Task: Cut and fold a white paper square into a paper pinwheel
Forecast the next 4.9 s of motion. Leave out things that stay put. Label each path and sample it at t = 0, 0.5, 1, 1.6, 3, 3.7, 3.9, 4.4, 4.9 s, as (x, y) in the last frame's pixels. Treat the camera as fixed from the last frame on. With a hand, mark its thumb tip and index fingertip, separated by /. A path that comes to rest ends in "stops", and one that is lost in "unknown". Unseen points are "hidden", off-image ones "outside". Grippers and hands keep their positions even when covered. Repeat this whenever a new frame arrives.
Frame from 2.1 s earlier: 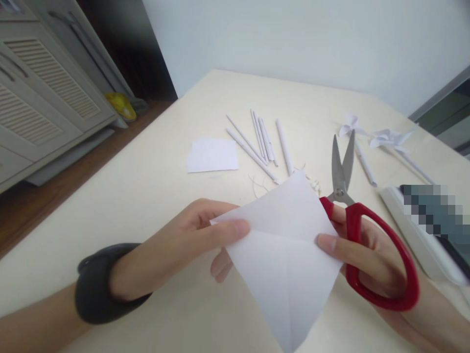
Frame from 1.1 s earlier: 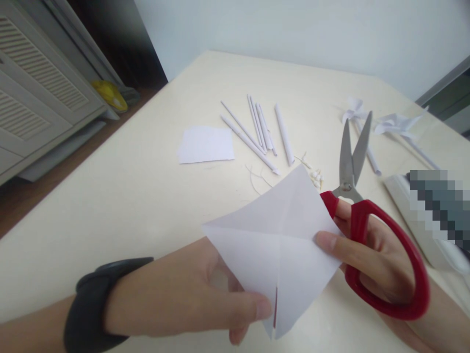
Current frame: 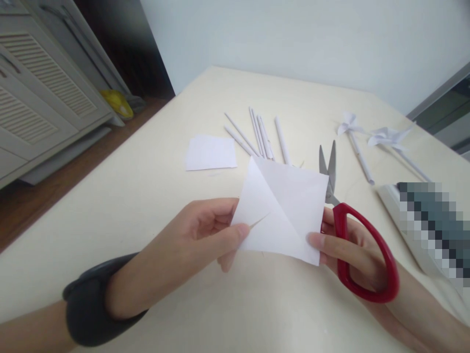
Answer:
creased white paper square: (280, 208) (276, 206) (277, 202) (252, 197) (126, 91) (167, 112) (168, 110) (156, 106) (156, 116)
red-handled scissors: (340, 214) (342, 211) (341, 219) (324, 226) (263, 267) (258, 268) (256, 277) (256, 289) (261, 280)
left hand: (257, 230)/(244, 252) (264, 240)/(240, 267) (283, 274)/(251, 289) (266, 238)/(241, 293) (195, 182)/(171, 257) (216, 192)/(191, 254) (213, 197)/(183, 261) (212, 201)/(170, 271) (215, 203)/(166, 284)
right hand: (310, 235)/(307, 240) (313, 232)/(322, 249) (308, 240)/(315, 253) (299, 246)/(299, 244) unknown

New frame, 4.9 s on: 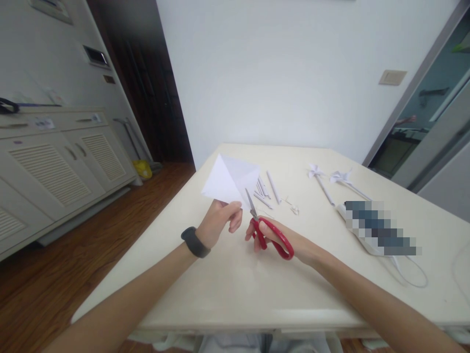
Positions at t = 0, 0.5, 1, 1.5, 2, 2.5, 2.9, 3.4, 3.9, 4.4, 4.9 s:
creased white paper square: (231, 179) (231, 178) (230, 178) (244, 178) (242, 173) stops
left hand: (243, 203)/(231, 225) (243, 203)/(231, 225) (242, 204)/(232, 226) (246, 200)/(240, 217) (246, 199)/(242, 216) (246, 199)/(242, 216) (247, 200)/(243, 217) (247, 200)/(243, 218) stops

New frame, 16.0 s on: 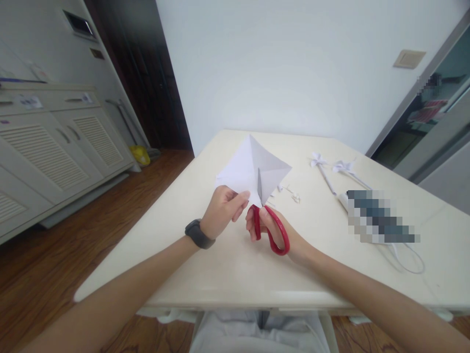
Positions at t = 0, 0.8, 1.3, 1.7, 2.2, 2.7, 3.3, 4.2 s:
left hand: (249, 192)/(236, 219) (251, 193)/(238, 219) (250, 193)/(236, 220) (251, 195)/(238, 219) (251, 195)/(238, 220) (252, 196)/(239, 221) (252, 197)/(240, 221) (254, 200)/(239, 225)

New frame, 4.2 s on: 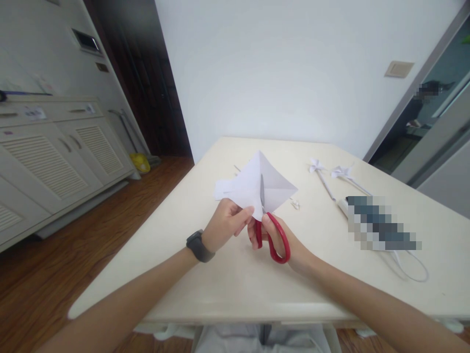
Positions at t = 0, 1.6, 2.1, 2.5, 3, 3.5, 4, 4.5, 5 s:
creased white paper square: (258, 185) (259, 186) (223, 165) (251, 190) (257, 200) (267, 187) (258, 195) (238, 170) (236, 168)
red-handled scissors: (265, 217) (265, 216) (252, 228) (279, 201) (287, 197) (296, 190) (288, 197) (273, 205) (261, 219)
left hand: (255, 208)/(239, 234) (255, 209)/(240, 234) (227, 185)/(222, 203) (239, 203)/(224, 209) (244, 204)/(228, 208) (254, 201)/(242, 212) (265, 215)/(259, 230) (244, 192)/(231, 213) (240, 193)/(229, 211)
right hand: (262, 214)/(251, 235) (261, 214)/(250, 235) (248, 233)/(245, 247) (280, 196)/(268, 209) (275, 202)/(274, 204) (282, 197)/(281, 197) (275, 204)/(273, 207) (272, 207)/(264, 219) (259, 224)/(258, 239)

